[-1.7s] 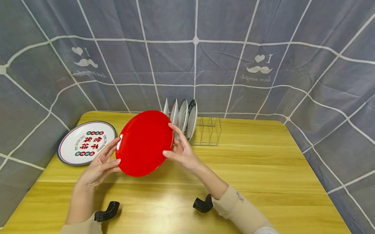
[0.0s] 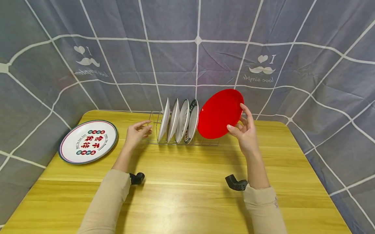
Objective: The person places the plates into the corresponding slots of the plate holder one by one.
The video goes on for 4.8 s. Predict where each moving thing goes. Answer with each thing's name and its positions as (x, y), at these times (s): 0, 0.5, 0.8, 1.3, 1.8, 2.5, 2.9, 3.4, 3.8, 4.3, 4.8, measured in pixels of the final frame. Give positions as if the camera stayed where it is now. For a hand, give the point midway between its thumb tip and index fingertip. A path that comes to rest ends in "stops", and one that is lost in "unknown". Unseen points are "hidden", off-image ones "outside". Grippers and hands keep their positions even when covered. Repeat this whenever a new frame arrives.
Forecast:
red plate: (220, 114) (208, 113) (204, 115) (202, 119) stops
left hand: (149, 123) (149, 124) (148, 124) (148, 124) (148, 124) (148, 124) (135, 124) (95, 135) (69, 147) (61, 153) (66, 154)
right hand: (233, 115) (211, 112) (204, 115) (200, 119) (200, 123) (201, 122) (203, 121) (168, 135) (145, 141) (132, 142) (124, 141)

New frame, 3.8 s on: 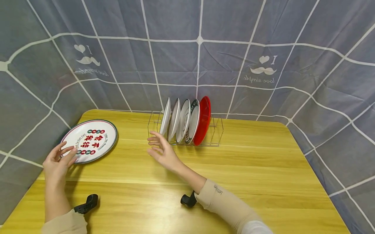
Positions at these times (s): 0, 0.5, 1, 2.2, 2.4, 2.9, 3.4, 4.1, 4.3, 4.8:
large white plate with red characters: (88, 141) (88, 141) (89, 141) (100, 142) (106, 140) (117, 131) (133, 119) (190, 94) (219, 89) (248, 101)
left hand: (68, 146) (60, 153) (65, 153) (80, 154) (84, 151) (95, 142) (114, 135) (137, 126) (143, 125) (149, 124)
right hand: (146, 141) (132, 142) (124, 141) (120, 144) (120, 142) (130, 130) (144, 121) (208, 103) (239, 101) (261, 110)

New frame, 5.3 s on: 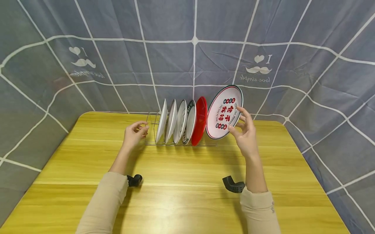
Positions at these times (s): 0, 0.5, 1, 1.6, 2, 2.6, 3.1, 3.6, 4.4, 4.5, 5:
red plate: (200, 121) (200, 121) (200, 121) (200, 121) (200, 121) (204, 116) (206, 111) stops
large white plate with red characters: (225, 112) (212, 117) (210, 120) (211, 120) (211, 119) (214, 112) (214, 108) stops
left hand: (145, 125) (146, 125) (146, 125) (146, 125) (146, 125) (152, 138) (162, 150) (149, 133) (151, 133) stops
right hand: (231, 117) (209, 122) (205, 126) (208, 126) (205, 129) (210, 122) (213, 116) (216, 120) (164, 147) (162, 146) (161, 147)

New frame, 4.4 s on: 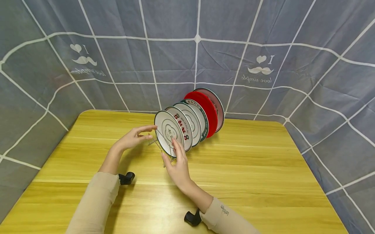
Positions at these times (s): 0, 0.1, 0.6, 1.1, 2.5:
red plate: (207, 111) (207, 111) (207, 111) (206, 107) (199, 96)
large white plate with red characters: (216, 107) (216, 107) (216, 107) (214, 103) (199, 88)
wire plate rack with small plates: (186, 133) (186, 133) (187, 133) (188, 134) (197, 132)
left hand: (152, 132) (153, 132) (153, 133) (157, 141) (186, 150)
right hand: (165, 146) (163, 146) (162, 146) (169, 152) (205, 152)

